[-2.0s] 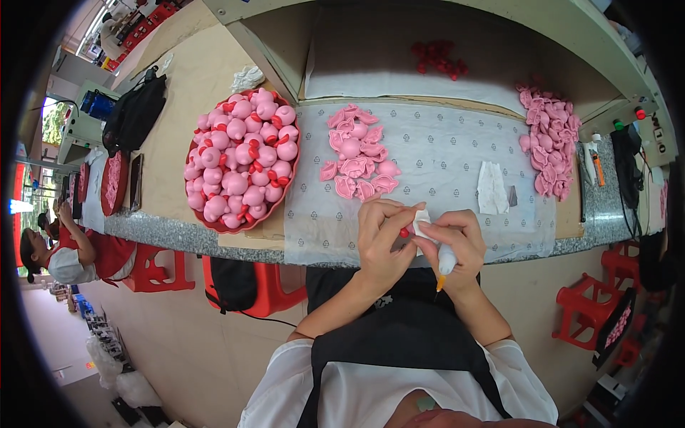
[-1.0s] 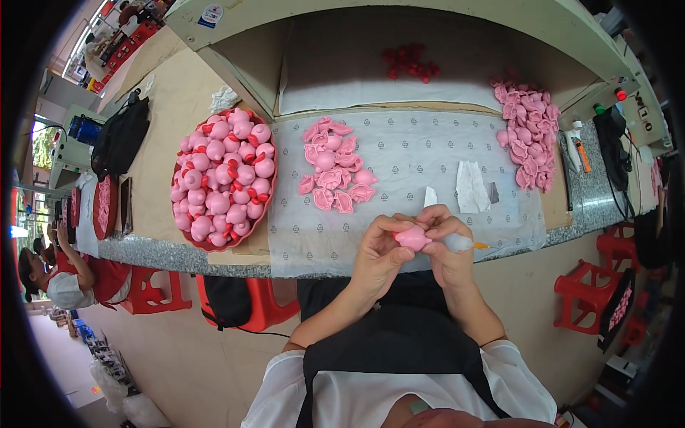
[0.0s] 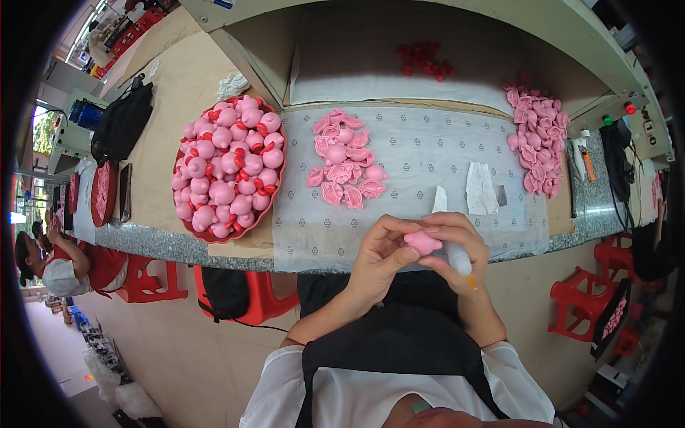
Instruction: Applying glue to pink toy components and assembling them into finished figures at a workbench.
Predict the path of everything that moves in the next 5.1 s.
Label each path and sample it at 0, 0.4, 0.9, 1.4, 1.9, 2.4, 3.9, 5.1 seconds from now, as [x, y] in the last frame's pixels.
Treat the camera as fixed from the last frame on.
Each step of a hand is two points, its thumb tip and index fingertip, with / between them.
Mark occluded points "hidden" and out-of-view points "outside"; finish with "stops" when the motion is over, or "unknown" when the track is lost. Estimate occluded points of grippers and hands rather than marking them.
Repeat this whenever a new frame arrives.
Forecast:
glue bottle with orange nozzle: [459, 260] [464, 264] [455, 253] [449, 250] [457, 239] [459, 247] [460, 257] [456, 241]
left hand: [415, 253]/[414, 230] [417, 254]/[418, 243] [426, 255]/[419, 215] [418, 245]/[417, 215] [394, 219]/[417, 223] [415, 240]/[437, 227] [416, 228]/[422, 230] [419, 247]/[422, 223]
right hand: [425, 257]/[434, 236] [423, 265]/[434, 240] [421, 251]/[427, 226] [416, 254]/[424, 221] [426, 259]/[423, 214] [425, 261]/[424, 232] [426, 255]/[430, 228] [423, 249]/[432, 223]

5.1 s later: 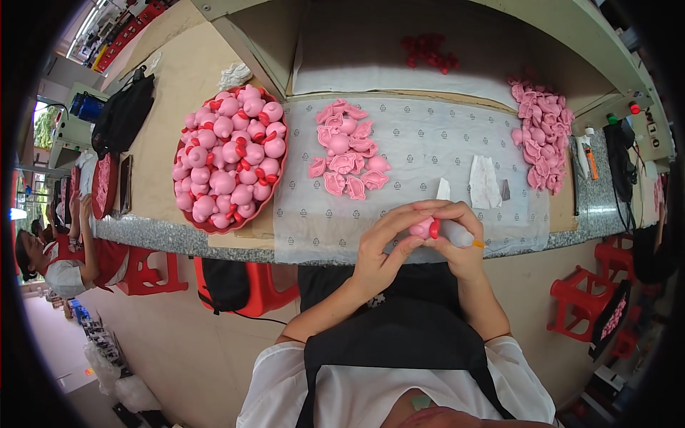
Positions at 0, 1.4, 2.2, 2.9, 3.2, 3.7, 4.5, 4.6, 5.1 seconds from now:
pink toy figure with red feet: [425, 228] hidden [159, 178] [179, 144] [183, 143] hidden hidden hidden hidden
glue bottle with orange nozzle: [458, 234] [488, 210] [491, 211] [482, 203] [474, 203] [473, 214] [510, 220] [509, 214] [487, 232]
red toy feet piece: hidden hidden hidden hidden hidden hidden [454, 87] [469, 135] [467, 176]
left hand: [421, 240]/[424, 215] [270, 199]/[255, 188] [166, 181]/[151, 175] [168, 145]/[180, 133] [168, 146]/[185, 132] [186, 173]/[174, 141] [447, 92]/[451, 91] [460, 140]/[463, 139] [454, 254]/[459, 247]
right hand: [425, 242]/[435, 216] [468, 198]/[473, 189] [471, 201]/[477, 192] [461, 190]/[465, 178] [454, 192]/[458, 180] [453, 202]/[462, 188] [490, 207]/[497, 196] [490, 204]/[492, 185] [467, 240]/[458, 206]

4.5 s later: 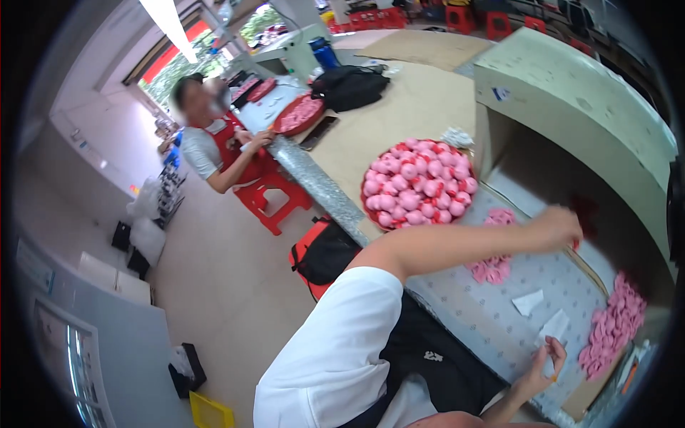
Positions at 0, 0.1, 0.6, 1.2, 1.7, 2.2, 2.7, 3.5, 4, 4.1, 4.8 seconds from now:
glue bottle with orange nozzle: [548, 367] [551, 361] [529, 359] [528, 356] [531, 357] [537, 342] [523, 344] [515, 350] [513, 342] [514, 344] [517, 349]
red toy feet piece: [576, 244] [564, 282] [544, 309] [518, 340] [521, 341] [527, 325] [510, 327] [508, 332] [503, 322] [504, 323] [515, 328]
pink toy half shell: hidden hidden hidden hidden hidden [495, 299] [493, 317] [494, 327] [496, 313] [496, 315] [500, 323]
left hand: [570, 245]/[572, 245] [556, 282]/[559, 283] [502, 350]/[509, 347] [470, 207]/[479, 198] [488, 202]/[492, 197] [496, 305]/[502, 292] [494, 319]/[501, 313] [495, 330]/[501, 323] [490, 313]/[500, 306] [492, 314]/[502, 307] [499, 322]/[506, 314]
right hand: [542, 348]/[552, 344] [544, 344]/[555, 333] [513, 354]/[524, 331] [514, 345]/[526, 335] [516, 347]/[528, 338] [523, 329]/[535, 316] [507, 332]/[519, 321] [502, 336]/[514, 326] [495, 326]/[506, 316] [496, 329]/[507, 317] [507, 330]/[520, 318]

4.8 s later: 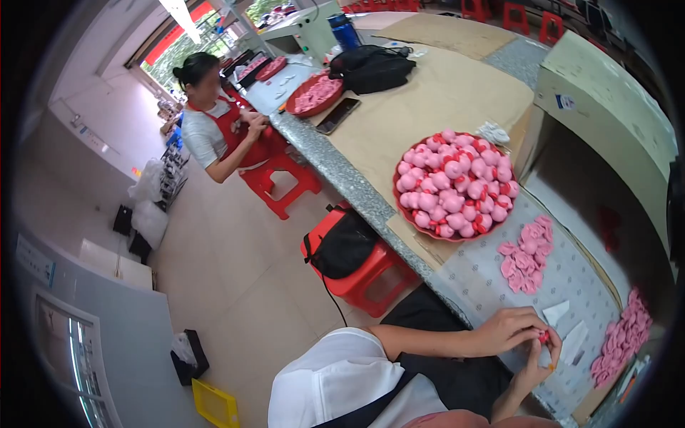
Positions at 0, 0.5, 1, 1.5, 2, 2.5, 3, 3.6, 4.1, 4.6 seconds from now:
red toy feet piece: [544, 337] [541, 333] [541, 335] [538, 339] [536, 343] stops
left hand: [536, 332]/[542, 325] [533, 331]/[539, 325] [535, 331]/[533, 324] [532, 337]/[522, 326] [534, 338]/[523, 328] [533, 341]/[519, 333] stops
right hand: [537, 339]/[549, 328] [535, 335]/[542, 326] [535, 335]/[542, 329] [529, 338]/[537, 332] [531, 341]/[535, 335] stops

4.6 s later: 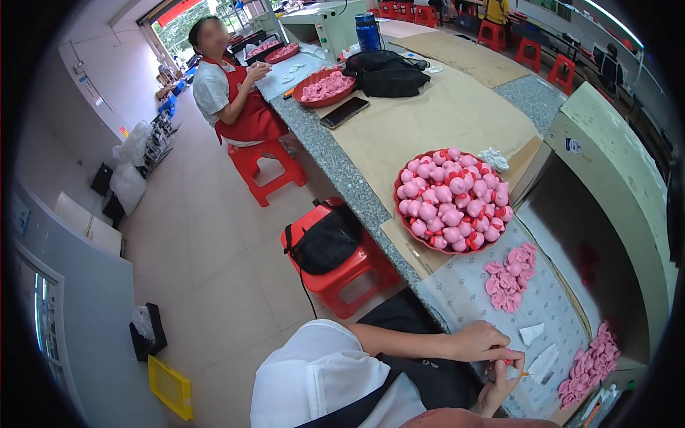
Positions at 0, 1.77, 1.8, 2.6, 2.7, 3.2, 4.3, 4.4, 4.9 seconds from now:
glue bottle with orange nozzle: [512, 372] [510, 378] [509, 377] [498, 370] [499, 372] [503, 371] [507, 357] [509, 359] [508, 367]
red toy feet piece: [507, 362] [507, 366] [505, 366] [493, 359] [493, 360] hidden [502, 347] [504, 348] [504, 355]
left hand: [507, 355]/[490, 348] [505, 360]/[489, 352] [504, 359]/[489, 352] [494, 349]/[479, 346] [494, 350]/[480, 346] [498, 351]/[487, 349] [500, 340]/[485, 338] [502, 340]/[488, 339] [502, 349]/[489, 345]
right hand: [501, 358]/[504, 357] [500, 364]/[506, 362] [500, 363]/[506, 361] [485, 359]/[493, 355] [487, 359]/[495, 355] [491, 357]/[498, 350] [495, 345]/[501, 343] [497, 346]/[503, 344] [499, 351]/[504, 351]

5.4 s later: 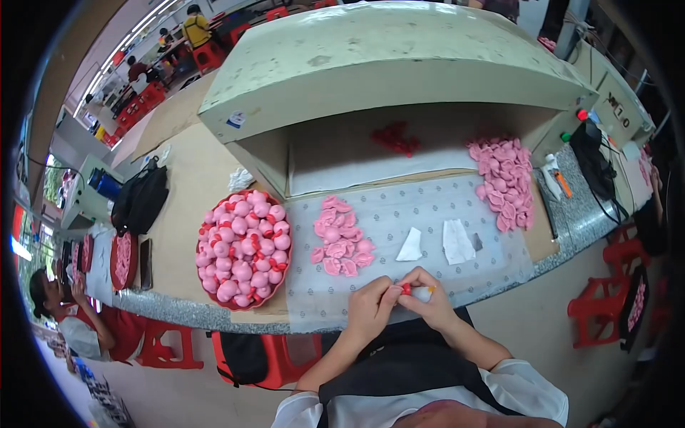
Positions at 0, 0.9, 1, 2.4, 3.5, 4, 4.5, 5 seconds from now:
glue bottle with orange nozzle: [422, 293] [415, 295] [418, 292] [432, 281] [456, 289] [435, 308] stops
red toy feet piece: [406, 289] [395, 293] [399, 290] [410, 290] [391, 300] stops
left hand: [397, 286]/[393, 295] [389, 286]/[378, 296] [389, 281]/[380, 293] [402, 306]/[400, 281] [376, 291]/[393, 270] [378, 293]/[398, 273] [379, 290]/[399, 273] [380, 289]/[404, 272]
right hand: [399, 300]/[402, 287] [392, 302]/[392, 288] [394, 300]/[395, 285] [412, 288]/[409, 283] [454, 297]/[471, 270] [418, 325]/[441, 297] [412, 323]/[436, 296] [412, 321]/[435, 294]

